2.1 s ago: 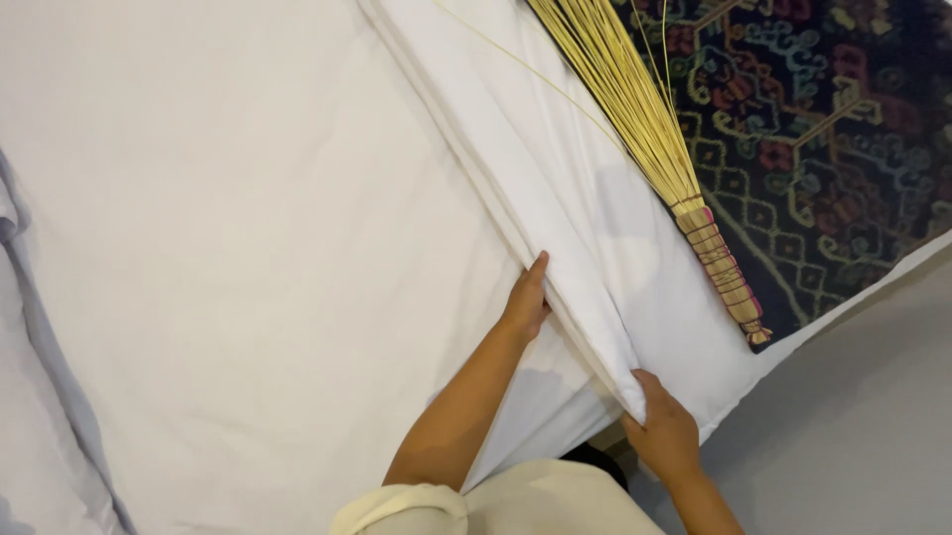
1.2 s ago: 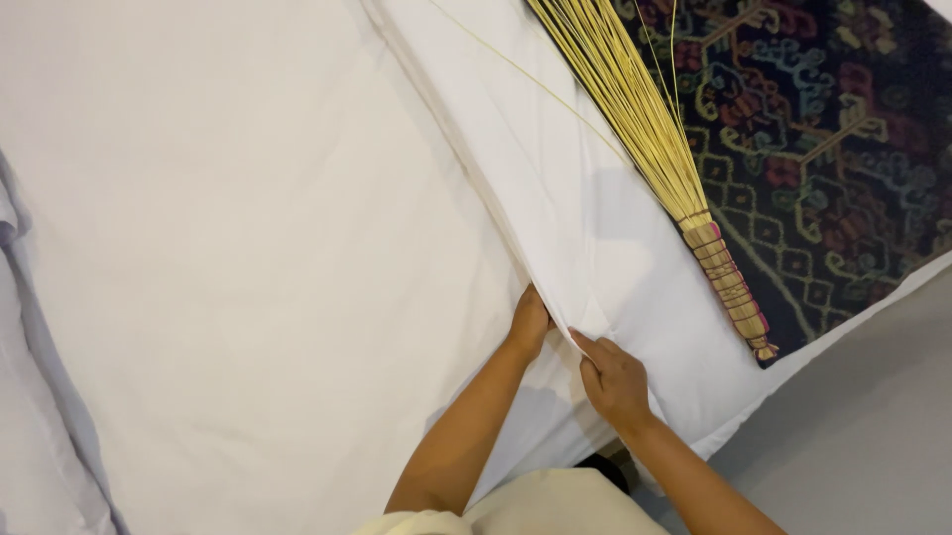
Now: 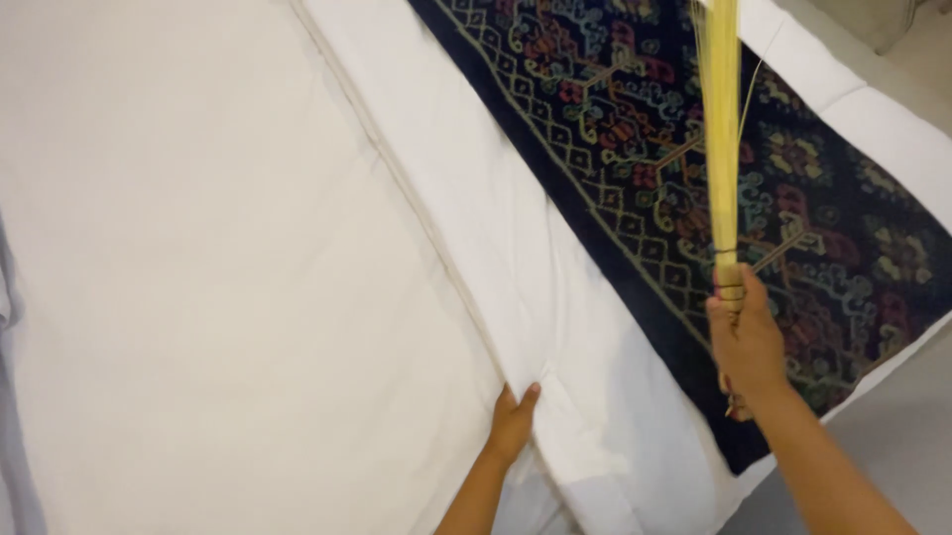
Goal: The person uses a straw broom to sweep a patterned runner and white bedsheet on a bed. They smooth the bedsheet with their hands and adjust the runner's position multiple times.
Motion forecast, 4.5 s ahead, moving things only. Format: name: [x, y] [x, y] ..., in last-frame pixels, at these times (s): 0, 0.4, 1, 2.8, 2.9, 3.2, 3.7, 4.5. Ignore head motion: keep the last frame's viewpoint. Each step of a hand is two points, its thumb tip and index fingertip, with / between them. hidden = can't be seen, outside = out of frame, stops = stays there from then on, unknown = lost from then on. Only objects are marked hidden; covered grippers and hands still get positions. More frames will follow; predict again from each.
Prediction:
straw hand broom: [723, 193] [703, 154] [889, 54] outside outside outside [535, 134] outside
folded white duvet: [506, 253] [418, 156] stops
left hand: [535, 392]/[531, 378] [648, 281]/[612, 251] [719, 182]/[694, 150] unknown
right hand: [711, 318]/[733, 280] [793, 305]/[782, 271] [901, 102]/[878, 104] outside outside [498, 42]/[491, 15] [696, 143]/[660, 128] outside

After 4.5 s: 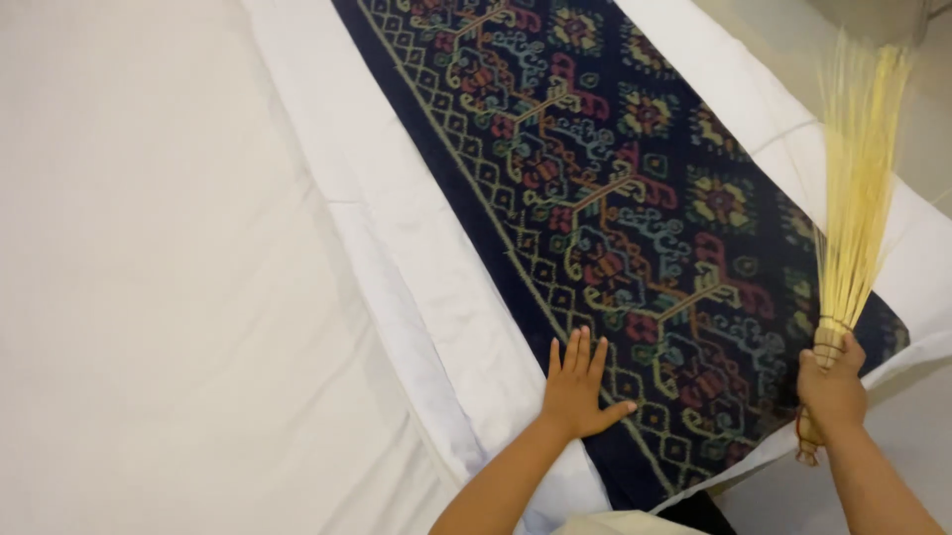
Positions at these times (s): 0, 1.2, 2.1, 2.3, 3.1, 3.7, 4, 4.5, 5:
straw hand broom: [845, 260] [922, 59] outside outside [794, 36] outside [784, 23] [785, 77] outside
left hand: [631, 403]/[597, 340] [874, 201]/[859, 161] [837, 189]/[808, 158] [838, 185]/[807, 155] [847, 186]/[827, 145] [830, 106]/[800, 101] [815, 116]/[786, 113] [792, 135]/[762, 132] [783, 131]/[755, 118]
right hand: [809, 356]/[853, 339] outside [916, 20]/[885, 37] [848, 36]/[817, 44] [927, 43]/[888, 38] outside/[928, 16] [910, 17]/[880, 11] [894, 48]/[857, 41] outside

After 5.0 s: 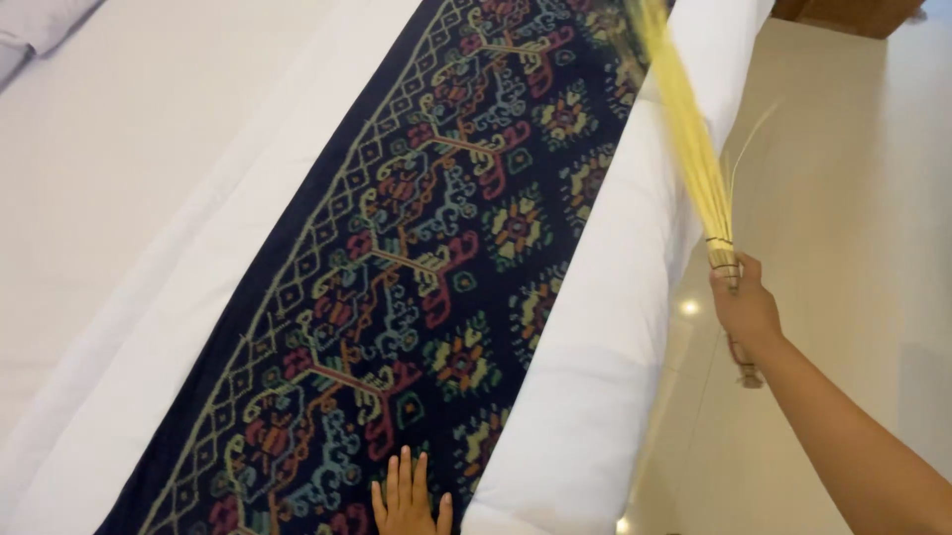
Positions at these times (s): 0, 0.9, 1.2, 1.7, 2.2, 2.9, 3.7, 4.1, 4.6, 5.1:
straw hand broom: [702, 178] [782, 26] [523, 71] [692, 48] [579, 41] outside outside [740, 55] [675, 34] [469, 86]
left hand: [447, 495]/[419, 455] [481, 356]/[450, 326] [515, 192]/[492, 171] [513, 198]/[487, 179] [504, 219]/[477, 200] [503, 241]/[476, 218] [503, 242]/[476, 219] [515, 217]/[490, 194] [531, 200]/[505, 179] [536, 198]/[509, 177]
right hand: [712, 280]/[733, 262] [765, 126]/[778, 120] [607, 145]/[599, 126] [704, 118]/[694, 120] [618, 103]/[604, 106] [643, 40]/[624, 45] [705, 71]/[714, 71] [721, 106]/[716, 113] [659, 123]/[672, 111] [561, 160]/[554, 137]

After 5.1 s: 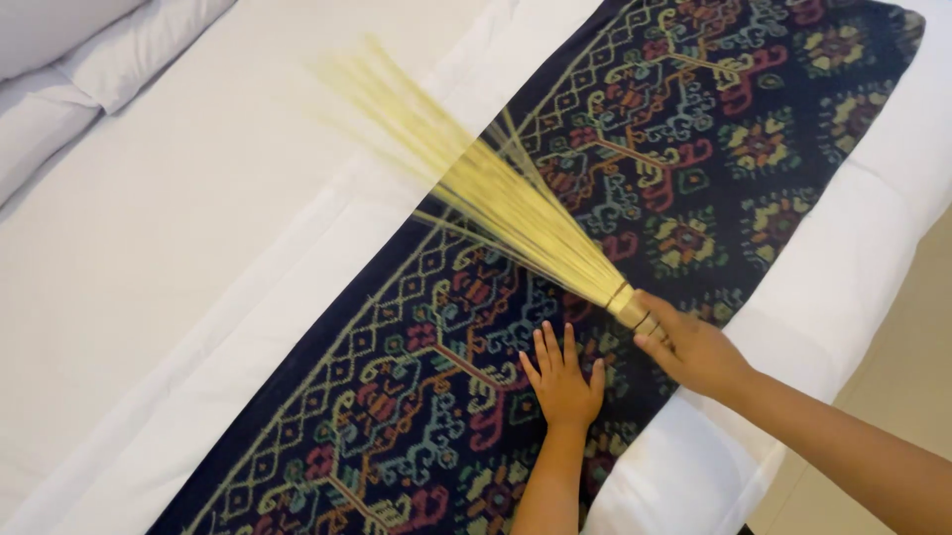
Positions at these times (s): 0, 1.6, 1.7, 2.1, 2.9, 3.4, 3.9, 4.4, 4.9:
straw hand broom: [528, 223] [567, 76] [578, 150] [552, 118] stops
right hand: [643, 343]/[642, 300] [669, 147]/[649, 123] [661, 172]/[635, 153] [628, 87]/[614, 82] [615, 29]/outside [644, 8]/outside [625, 3]/outside [645, 40]/[640, 18] [702, 75]/[693, 51]

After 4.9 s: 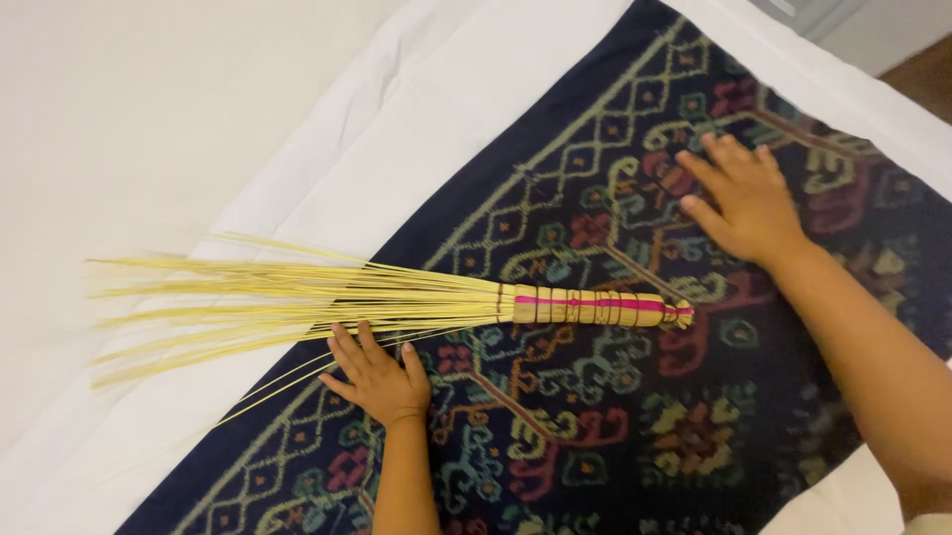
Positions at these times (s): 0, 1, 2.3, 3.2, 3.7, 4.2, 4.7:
dark patterned bed runner: [550, 372] [505, 424] [357, 521] outside outside outside [392, 347]
left hand: [406, 344]/[360, 321] [430, 342]/[376, 325] outside outside outside outside outside
right hand: [686, 202]/[686, 153] outside outside outside outside outside outside

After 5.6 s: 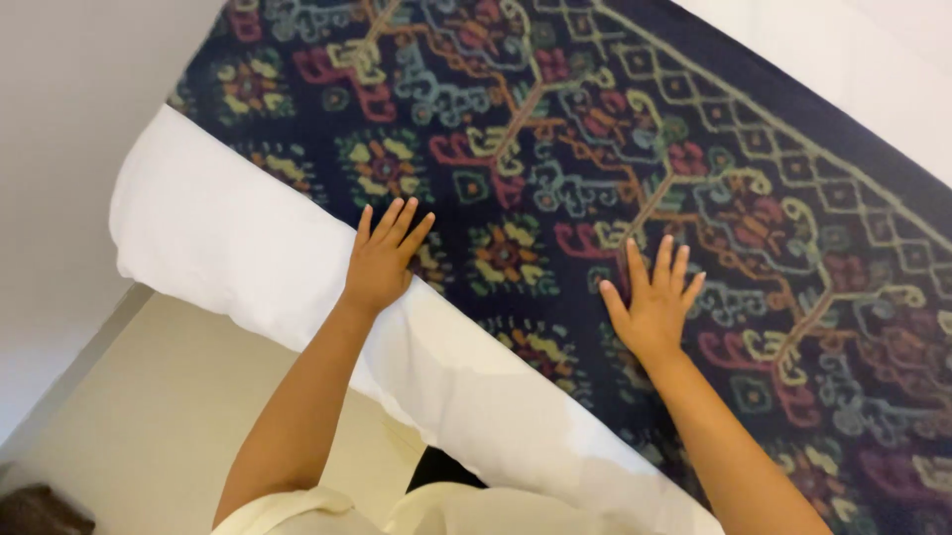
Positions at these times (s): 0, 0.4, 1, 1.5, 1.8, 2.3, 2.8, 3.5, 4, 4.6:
left hand: [402, 264]/[431, 216] [381, 232]/[397, 178] [327, 205]/[350, 160] [333, 198]/[350, 152] [431, 147]/[418, 102] [432, 148]/[415, 100] [418, 148]/[396, 96] [342, 82]/[292, 61] [603, 210]/[599, 149] [680, 226]/[686, 170]
right hand: [602, 284]/[630, 242] [424, 312]/[432, 242] [432, 284]/[416, 258] [420, 290]/[416, 258] [454, 197]/[458, 152] [461, 206]/[475, 161] [490, 254]/[514, 197] [601, 388]/[623, 333] [673, 275]/[707, 232] [742, 284]/[773, 247]

